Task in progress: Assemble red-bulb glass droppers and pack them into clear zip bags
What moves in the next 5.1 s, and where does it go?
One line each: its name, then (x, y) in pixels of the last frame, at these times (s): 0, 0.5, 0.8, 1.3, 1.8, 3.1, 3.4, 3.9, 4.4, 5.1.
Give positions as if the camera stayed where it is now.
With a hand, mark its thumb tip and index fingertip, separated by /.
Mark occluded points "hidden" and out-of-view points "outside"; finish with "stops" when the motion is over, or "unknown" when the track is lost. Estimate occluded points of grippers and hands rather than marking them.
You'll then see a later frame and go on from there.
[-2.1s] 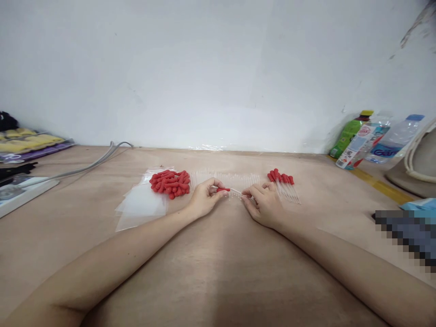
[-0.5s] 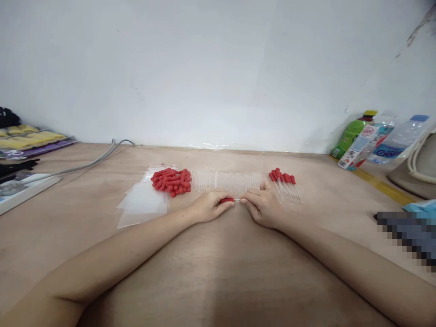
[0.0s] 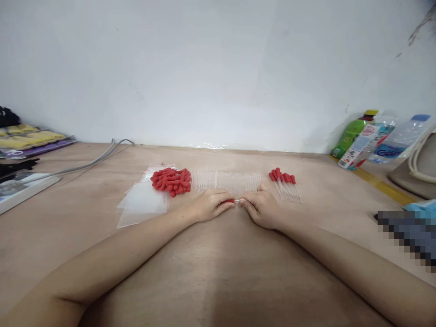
red rubber bulb: (230, 201) (268, 167) (268, 176) stops
clear glass dropper tube: (240, 201) (276, 175) hidden hidden hidden (274, 188) (274, 188) hidden hidden hidden
red rubber bulb: hidden hidden hidden hidden hidden (224, 187) (227, 188) (228, 193) stops
clear glass dropper tube: hidden hidden hidden hidden hidden (248, 188) (243, 190) (242, 195) stops
left hand: (234, 205)/(236, 203) (231, 201)/(236, 191) (231, 202)/(234, 197) (232, 202)/(234, 200) (217, 190)/(215, 188) (228, 190)/(224, 185) (228, 191)/(232, 189) (229, 195)/(234, 196) (230, 197)/(234, 198) (231, 198)/(234, 197)
right hand: (242, 200)/(244, 207) (272, 175)/(277, 185) (272, 182)/(278, 191) (262, 181)/(268, 191) (265, 182)/(267, 191) (254, 194)/(253, 194) (250, 196)/(249, 196) (248, 198)/(247, 202) stops

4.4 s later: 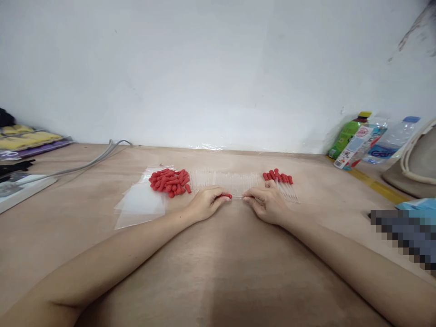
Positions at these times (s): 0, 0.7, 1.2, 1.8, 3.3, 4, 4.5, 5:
red rubber bulb: (227, 195) (226, 196) (226, 198) (227, 199) hidden (265, 176) stops
red rubber bulb: (188, 189) (188, 189) (188, 189) (188, 189) (188, 189) (188, 186) (188, 184) (224, 190)
clear glass dropper tube: hidden hidden hidden hidden hidden (252, 181) (248, 181) (245, 187)
left hand: (229, 197)/(232, 198) (229, 198)/(233, 198) (230, 202)/(233, 200) (231, 202)/(233, 201) (226, 198)/(229, 192) (192, 189)/(187, 189) (190, 192)/(188, 185) (226, 189)/(224, 193)
right hand: (247, 198)/(245, 201) (246, 197)/(245, 201) (244, 198)/(243, 204) (240, 198)/(244, 207) (260, 182)/(264, 189) (257, 185)/(259, 187) (257, 189)/(252, 186) (254, 193)/(246, 190)

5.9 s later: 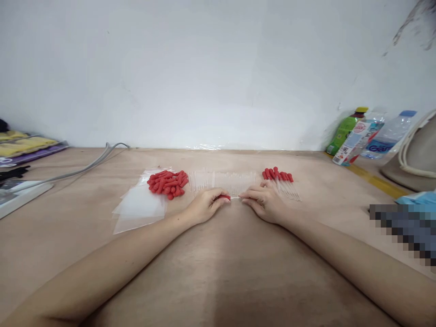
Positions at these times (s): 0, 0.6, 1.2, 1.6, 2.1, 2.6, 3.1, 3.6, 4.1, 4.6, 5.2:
red rubber bulb: (225, 197) (224, 200) (225, 201) (267, 163) (263, 174) (256, 174) stops
clear glass dropper tube: (238, 197) (238, 200) (236, 201) (275, 172) (269, 183) (260, 186) hidden hidden hidden hidden hidden
red-bulb glass dropper: hidden hidden hidden hidden hidden hidden (300, 184) (356, 221) hidden hidden hidden
clear glass dropper tube: hidden hidden hidden hidden hidden hidden hidden hidden (254, 179) (242, 183) (240, 187)
left hand: (228, 198)/(231, 200) (230, 204)/(231, 203) (231, 205)/(232, 202) (225, 203)/(228, 195) (226, 203)/(228, 201) (226, 203)/(227, 203) (226, 203)/(227, 203) (226, 203)/(227, 203) (222, 199)/(224, 198) (186, 175)/(180, 175) (185, 170)/(183, 171)
right hand: (245, 199)/(240, 199) (243, 200)/(241, 204) (239, 201)/(241, 207) (273, 175)/(273, 179) (272, 180)/(272, 180) (272, 177)/(277, 187) (257, 177)/(261, 185) (258, 182)/(262, 189) (257, 176)/(259, 179) (248, 188)/(245, 188) (246, 194)/(246, 195)

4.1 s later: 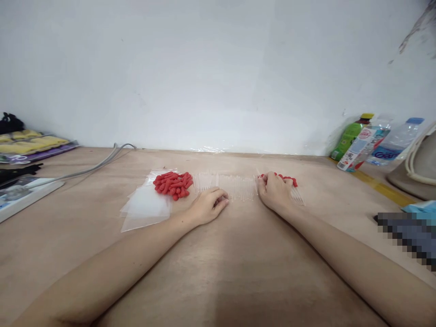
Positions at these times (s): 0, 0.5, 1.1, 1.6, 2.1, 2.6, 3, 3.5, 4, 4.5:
red rubber bulb: hidden hidden (187, 173) (221, 193) (225, 197) (227, 201) (225, 204) (227, 204) hidden hidden
clear glass dropper tube: (258, 182) (246, 185) (244, 190) (240, 193) (237, 198) (238, 202) (238, 205) (240, 204) hidden hidden
left hand: (226, 200)/(228, 200) (190, 176)/(185, 176) (190, 171)/(188, 173) (227, 197)/(227, 192) (228, 199)/(231, 199) (230, 205)/(231, 206) (231, 208)/(229, 208) (229, 207)/(230, 200) (225, 204)/(228, 190) (225, 204)/(228, 191)
right hand: (261, 180)/(263, 182) (251, 191)/(249, 190) (249, 196)/(250, 198) (248, 198)/(243, 196) (245, 202)/(240, 201) (245, 202)/(239, 203) (242, 205)/(239, 208) (243, 203)/(245, 208) (275, 182)/(280, 191) (296, 206)/(305, 200)

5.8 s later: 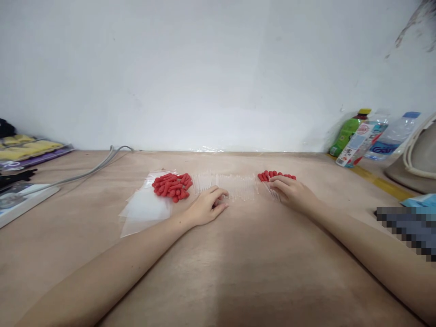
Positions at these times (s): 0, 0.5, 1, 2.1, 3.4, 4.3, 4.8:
red rubber bulb: hidden hidden hidden (182, 181) (226, 196) (225, 201) (224, 205)
clear glass dropper tube: hidden hidden hidden (241, 194) (238, 197) (238, 202) (238, 207)
left hand: (226, 205)/(229, 198) (227, 204)/(230, 198) (227, 204)/(230, 201) (183, 184)/(182, 187) (229, 201)/(230, 198) (230, 205)/(232, 205) (232, 209)/(234, 207)
right hand: (275, 188)/(270, 189) (267, 188)/(267, 186) (258, 181)/(260, 183) (251, 199)/(246, 198) (246, 201)/(239, 199) (245, 203)/(239, 205) (243, 205)/(243, 212)

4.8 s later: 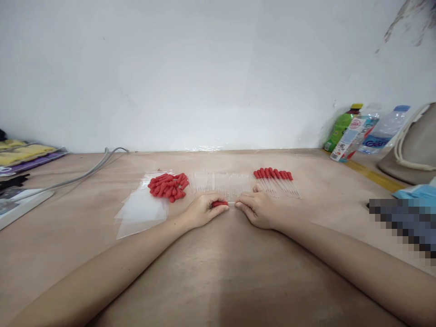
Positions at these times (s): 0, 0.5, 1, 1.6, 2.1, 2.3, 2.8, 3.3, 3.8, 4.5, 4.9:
red rubber bulb: (220, 203) (221, 202) (255, 161) (256, 172) stops
clear glass dropper tube: (234, 204) (233, 203) (264, 171) hidden hidden hidden hidden hidden hidden hidden hidden
clear glass dropper tube: hidden hidden hidden hidden hidden (246, 180) (241, 192) (240, 191) (238, 191) (237, 195) (236, 196)
left hand: (228, 207)/(230, 205) (228, 205)/(229, 204) (222, 203)/(225, 190) (224, 203)/(225, 204) (219, 195)/(218, 194) (195, 180)/(193, 181) (186, 182)/(185, 183) (187, 177)/(192, 174) (225, 196)/(219, 194) (227, 197)/(230, 196) (229, 199)/(231, 200)
right hand: (239, 203)/(240, 209) (235, 203)/(237, 211) (261, 172)/(266, 179) (253, 177)/(259, 183) (251, 182)/(253, 183) (250, 178)/(253, 183) (246, 194)/(250, 197) (245, 195)/(250, 197) (245, 195)/(243, 195) (242, 197)/(240, 198) (241, 196)/(239, 198)

